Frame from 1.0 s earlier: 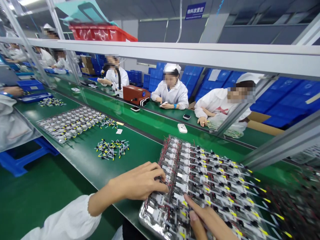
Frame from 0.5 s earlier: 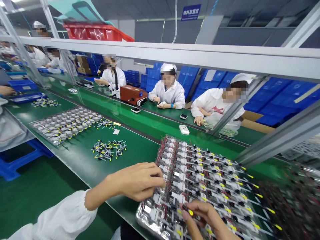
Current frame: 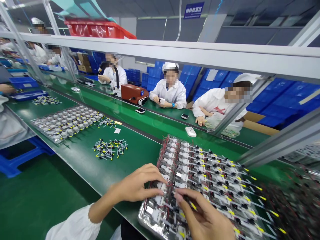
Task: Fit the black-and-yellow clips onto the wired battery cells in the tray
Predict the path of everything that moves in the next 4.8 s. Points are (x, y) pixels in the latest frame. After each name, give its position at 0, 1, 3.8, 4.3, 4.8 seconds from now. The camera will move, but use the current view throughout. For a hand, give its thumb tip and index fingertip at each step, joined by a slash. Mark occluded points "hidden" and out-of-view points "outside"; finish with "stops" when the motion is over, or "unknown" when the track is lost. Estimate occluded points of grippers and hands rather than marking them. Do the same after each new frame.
black-and-yellow clip: (189, 202) (179, 196) stops
black-and-yellow clip: hidden hidden (124, 152) (174, 188) (194, 191)
left hand: (164, 196)/(168, 186) (165, 196)/(168, 186) (128, 155)/(128, 151) (184, 203)/(170, 187) (159, 173)/(170, 182)
right hand: (180, 194)/(178, 194) (171, 189)/(168, 192) unknown

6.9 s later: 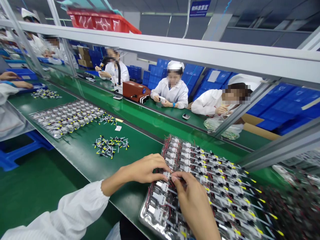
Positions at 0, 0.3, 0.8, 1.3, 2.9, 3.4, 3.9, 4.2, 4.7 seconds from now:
black-and-yellow clip: hidden hidden hidden hidden hidden (124, 149) (183, 180) (197, 186) (212, 187)
left hand: (170, 182)/(172, 175) (171, 182)/(172, 176) (169, 180)/(175, 171) (168, 175)/(172, 172) (126, 148)/(125, 146) (127, 150)/(128, 150) (186, 180)/(180, 171) (183, 178)/(182, 164) (162, 161)/(171, 169)
right hand: (175, 176)/(171, 178) (175, 176)/(171, 179) (187, 182)/(185, 174) (173, 184)/(168, 175) unknown

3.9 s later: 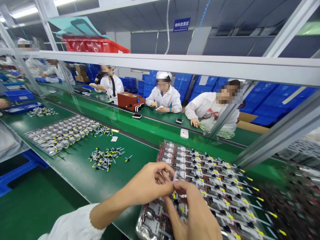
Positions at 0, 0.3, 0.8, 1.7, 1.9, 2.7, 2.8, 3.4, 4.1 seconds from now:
black-and-yellow clip: (174, 187) (188, 191) (201, 189) (175, 174) (175, 174) (174, 174) (175, 174) (173, 174) (176, 176)
left hand: (178, 186)/(173, 178) (175, 184)/(174, 170) (157, 169)/(167, 176) (165, 179)/(167, 174) (165, 178)/(167, 175) (166, 179)/(169, 174) (166, 179)/(169, 174) (166, 179)/(165, 176) (138, 146)/(142, 145)
right hand: (175, 194)/(175, 186) (194, 193)/(192, 189) (207, 197)/(194, 188) (173, 174)/(168, 175) (172, 175)/(168, 178) (171, 174)/(168, 179) (170, 174)/(168, 179) (173, 176)/(168, 176) (193, 175)/(193, 176)

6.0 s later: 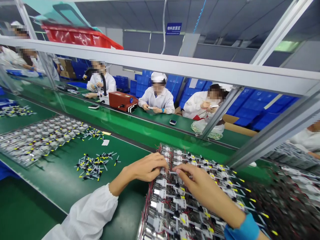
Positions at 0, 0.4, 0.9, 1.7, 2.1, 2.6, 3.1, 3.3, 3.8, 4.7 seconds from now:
left hand: (157, 169)/(166, 174) (165, 177)/(167, 169) (166, 180)/(168, 172) (167, 179)/(166, 172) (167, 179)/(166, 172) (168, 179)/(166, 173) (168, 179)/(166, 172) (168, 178)/(167, 172) (166, 177)/(166, 167) (109, 162)/(113, 159)
right hand: (177, 170)/(173, 173) (171, 169)/(169, 173) (170, 172)/(168, 177) (171, 173)/(169, 178) (170, 172)/(167, 177) (170, 173)/(167, 177) (170, 171)/(167, 177) (170, 172)/(167, 177) (175, 173)/(171, 171) (193, 172)/(191, 171)

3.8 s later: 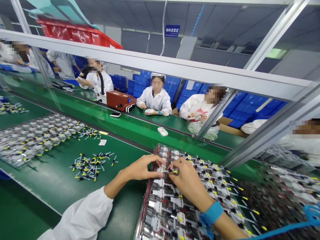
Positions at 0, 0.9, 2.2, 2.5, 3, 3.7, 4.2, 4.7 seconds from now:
black-and-yellow clip: (114, 161) (109, 159) (186, 161) (181, 160) (179, 162) (174, 161) stops
left hand: (164, 177)/(164, 166) (106, 162)/(110, 159) (159, 164)/(165, 168) (156, 165)/(165, 169) (157, 165)/(165, 168) (165, 168)/(167, 163) stops
right hand: (172, 172)/(169, 170) (190, 171)/(188, 170) (182, 164)/(178, 163) (176, 162)/(176, 163) (175, 163)/(173, 166) (167, 163)/(166, 166) stops

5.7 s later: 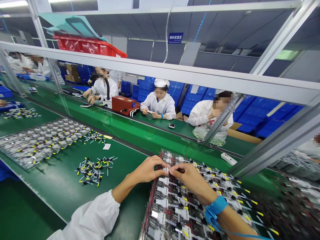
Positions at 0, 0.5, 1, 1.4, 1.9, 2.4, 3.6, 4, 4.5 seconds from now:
left hand: (169, 174)/(170, 170) (169, 175)/(170, 170) (169, 174)/(168, 169) (169, 172)/(168, 168) (169, 176)/(170, 172) (133, 150)/(137, 147) (180, 158)/(182, 155) (161, 162)/(170, 169) (168, 168)/(169, 167)
right hand: (170, 170)/(169, 175) (175, 170)/(174, 164) (181, 172)/(183, 175) (173, 181)/(171, 179) (175, 183)/(173, 185) (189, 176)/(189, 183) (180, 165)/(181, 163) (184, 167)/(184, 164) (180, 165)/(178, 165)

